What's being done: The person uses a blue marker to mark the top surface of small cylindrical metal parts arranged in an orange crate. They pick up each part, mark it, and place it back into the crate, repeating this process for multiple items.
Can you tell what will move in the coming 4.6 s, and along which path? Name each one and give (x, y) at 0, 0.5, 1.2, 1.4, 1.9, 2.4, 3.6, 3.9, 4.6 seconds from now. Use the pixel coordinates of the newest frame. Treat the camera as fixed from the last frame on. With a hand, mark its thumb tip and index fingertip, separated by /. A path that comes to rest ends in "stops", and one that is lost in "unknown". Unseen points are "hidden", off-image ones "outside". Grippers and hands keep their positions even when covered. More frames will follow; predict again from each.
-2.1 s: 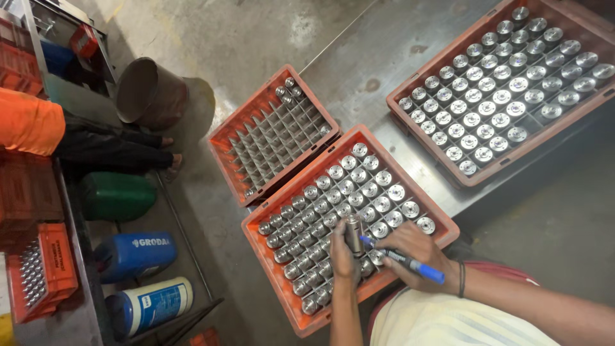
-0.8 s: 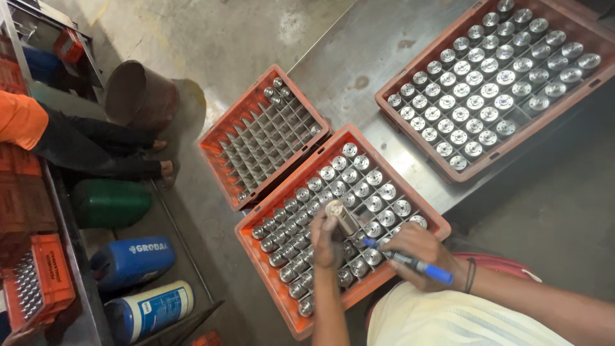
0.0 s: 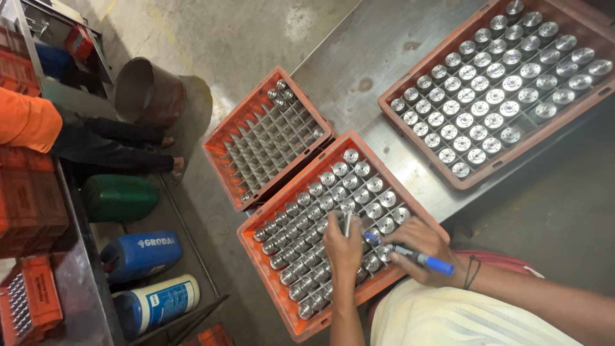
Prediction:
blue marker: (410, 254) (438, 207) (440, 197) (437, 204) (400, 193) (375, 173) (351, 192) (357, 183) (366, 168)
cylindrical metal part: (347, 225) (349, 192) hidden hidden hidden hidden (336, 167) stops
cylindrical metal part: (348, 205) (352, 197) (359, 185) (339, 194) (352, 195) (336, 183) hidden hidden hidden
cylindrical metal part: (338, 193) (338, 193) (338, 193) (338, 193) (338, 193) (338, 193) (338, 183) (335, 187) (324, 149)
left hand: (356, 218)/(351, 219) (355, 193)/(344, 189) (372, 186)/(353, 174) (347, 190)/(336, 177) (344, 171)/(340, 160) (337, 172)/(324, 163) (306, 166)/(319, 160) (320, 170)/(321, 163) (316, 145)/(312, 144)
right hand: (393, 255)/(387, 240) (417, 209)/(412, 195) (419, 200)/(414, 183) (413, 203)/(407, 187) (382, 197)/(376, 184) (359, 178)/(355, 166) (340, 195)/(332, 185) (345, 188)/(338, 176) (352, 171)/(348, 160)

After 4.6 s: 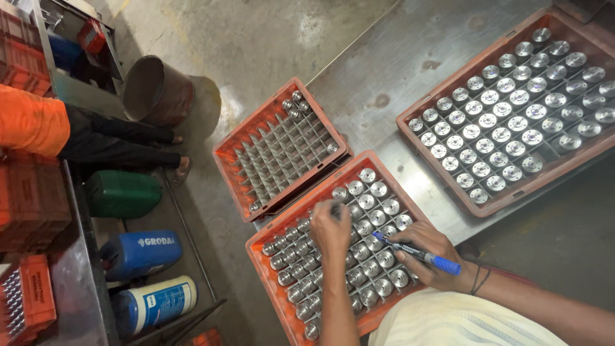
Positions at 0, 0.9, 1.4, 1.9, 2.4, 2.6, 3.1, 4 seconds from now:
blue marker: (417, 253) (418, 250) (417, 253) (421, 249) (425, 246) (431, 240) (425, 242) (401, 250)
cylindrical metal part: (339, 195) (372, 223) (365, 230) (346, 203) (356, 189) stops
cylindrical metal part: (334, 211) (334, 211) (334, 211) (339, 207) (345, 202) (337, 206) (366, 221) (355, 221)
left hand: (347, 203)/(342, 200) (355, 215)/(365, 208) (361, 221)/(359, 204) (356, 213)/(330, 204) (355, 211)/(338, 207) (342, 212)/(330, 207) (346, 215)/(357, 208) (344, 211)/(350, 204)
right hand: (398, 253)/(393, 239) (399, 250)/(395, 237) (401, 259)/(394, 247) (405, 251)/(401, 239) (402, 245)/(398, 233) (409, 238)/(405, 225) (402, 243)/(398, 230) (389, 250)/(382, 239)

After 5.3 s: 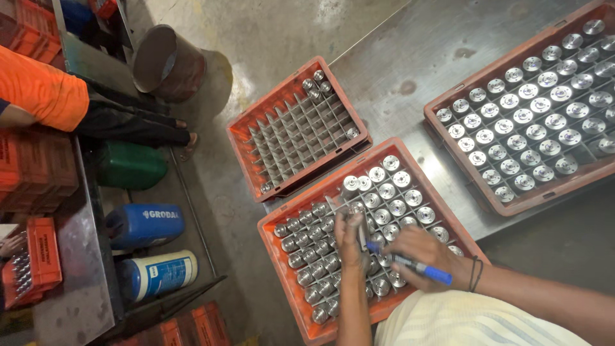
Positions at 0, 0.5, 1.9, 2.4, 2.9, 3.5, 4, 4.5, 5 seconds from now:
blue marker: (409, 262) (416, 249) (416, 249) (424, 246) (426, 226) (420, 223) (428, 221) (430, 215) (433, 214)
cylindrical metal part: (360, 232) (329, 206) (359, 205) (359, 205) hidden hidden hidden hidden hidden
cylindrical metal part: hidden (370, 222) (342, 216) hidden hidden hidden hidden hidden hidden
cylindrical metal part: hidden hidden hidden (346, 214) (337, 195) (365, 203) (355, 186) hidden hidden
left hand: (353, 215)/(353, 206) (334, 211)/(321, 201) (351, 219)/(336, 207) (358, 220)/(337, 203) (345, 196)/(330, 190) (351, 187)/(359, 178) (361, 193)/(350, 182) (379, 209)/(359, 205) (377, 211)/(358, 206)
right hand: (396, 261)/(388, 247) (398, 251)/(392, 236) (398, 251)/(393, 237) (406, 245)/(401, 233) (401, 225)/(398, 210) (397, 226)/(392, 212) (410, 221)/(404, 207) (413, 217)/(407, 203) (414, 213)/(406, 199)

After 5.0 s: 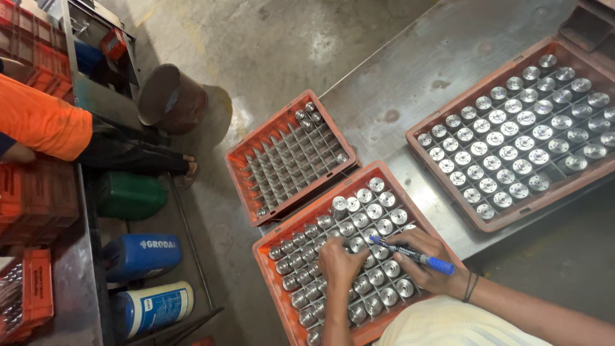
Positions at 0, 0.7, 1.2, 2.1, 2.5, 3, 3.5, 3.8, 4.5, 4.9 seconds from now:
blue marker: (412, 255) (401, 277) (402, 271) (385, 287) (384, 280) (389, 259) (376, 284) (379, 269) (381, 256) (379, 256)
cylindrical metal part: hidden hidden hidden (344, 256) (342, 255) (327, 252) hidden hidden hidden hidden
cylindrical metal part: hidden hidden hidden hidden hidden hidden (324, 255) (338, 252) (318, 248) hidden
left hand: (364, 250)/(346, 245) (338, 241)/(344, 232) (359, 253)/(343, 239) (326, 242)/(342, 239) (332, 243)/(339, 235) (339, 252)/(323, 247) (309, 245)/(323, 236) (322, 243)/(337, 236) (329, 247)/(317, 239) (317, 232)/(310, 235)
right hand: (394, 254)/(386, 240) (384, 285)/(375, 272) (385, 274)/(380, 260) (370, 289)/(362, 277) (371, 281)/(362, 269) (374, 262)/(368, 249) (366, 282)/(355, 271) (362, 277)/(353, 267) (367, 260)/(360, 249) (362, 259)/(355, 247)

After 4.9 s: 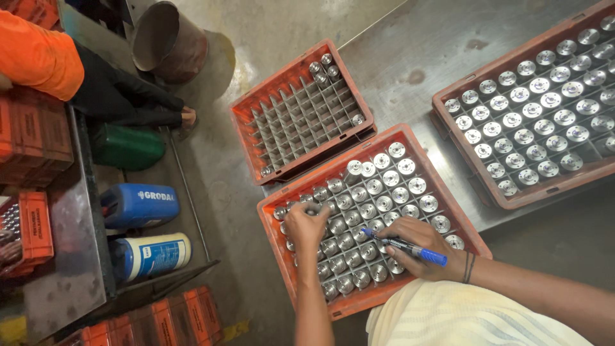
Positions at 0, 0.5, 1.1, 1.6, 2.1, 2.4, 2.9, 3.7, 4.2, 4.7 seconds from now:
blue marker: (406, 246) (424, 250) (408, 266) (477, 240) (431, 230) (333, 297) (360, 291) (380, 242) (359, 288) (368, 284)
cylindrical metal part: (312, 209) (314, 218) (354, 228) (344, 202) hidden hidden hidden hidden hidden hidden
cylindrical metal part: hidden hidden (329, 186) (329, 186) (301, 184) (302, 212) (320, 230) (299, 184) stops
cylindrical metal part: hidden hidden hidden hidden hidden hidden (254, 197) (231, 199) (301, 235) (262, 213)
left hand: (326, 207)/(317, 209) (323, 212)/(309, 205) (346, 214)/(342, 197) (354, 199)/(338, 191) (303, 185)/(283, 175) (263, 205)/(283, 193) (296, 217)/(294, 198) (243, 194)/(227, 183) (273, 219)/(293, 207) (270, 211)/(261, 209)
right hand: (384, 248)/(376, 234) (401, 254)/(395, 239) (390, 262)/(377, 248) (441, 242)/(427, 227) (404, 232)/(394, 209) (319, 288)/(305, 267) (329, 299)/(316, 274) (346, 249)/(332, 222) (330, 297)/(311, 275) (341, 290)/(328, 267)

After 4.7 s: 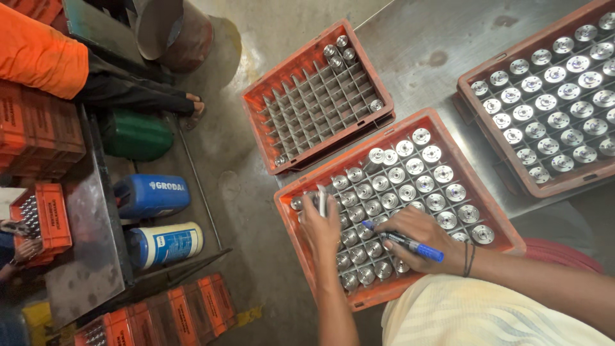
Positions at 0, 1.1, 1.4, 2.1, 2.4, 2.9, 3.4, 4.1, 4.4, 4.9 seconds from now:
blue marker: (404, 241) (399, 254) (401, 257) (412, 240) (408, 253) (400, 260) (408, 245) (393, 263) (397, 263) (403, 253)
cylindrical metal part: (321, 203) (327, 189) stops
cylindrical metal part: hidden hidden hidden (339, 223) (324, 223) (352, 231) (340, 225) hidden hidden hidden
cylindrical metal part: hidden hidden hidden hidden hidden hidden hidden (343, 238) (347, 240) (327, 232)
left hand: (330, 201)/(322, 200) (343, 212)/(341, 203) (337, 210)/(345, 206) (353, 229)/(335, 218) (310, 223)/(316, 211) (343, 215)/(346, 207) (351, 234)/(328, 218) (323, 225)/(340, 219) (335, 226)/(340, 218) (336, 235)/(317, 223)
right hand: (388, 246)/(380, 232) (385, 255)/(375, 243) (387, 257)/(377, 245) (395, 243)/(388, 228) (390, 255)/(384, 241) (385, 258)/(375, 247) (392, 247)/(383, 234) (378, 267)/(369, 258) (383, 266)/(372, 255) (386, 256)/(378, 244)

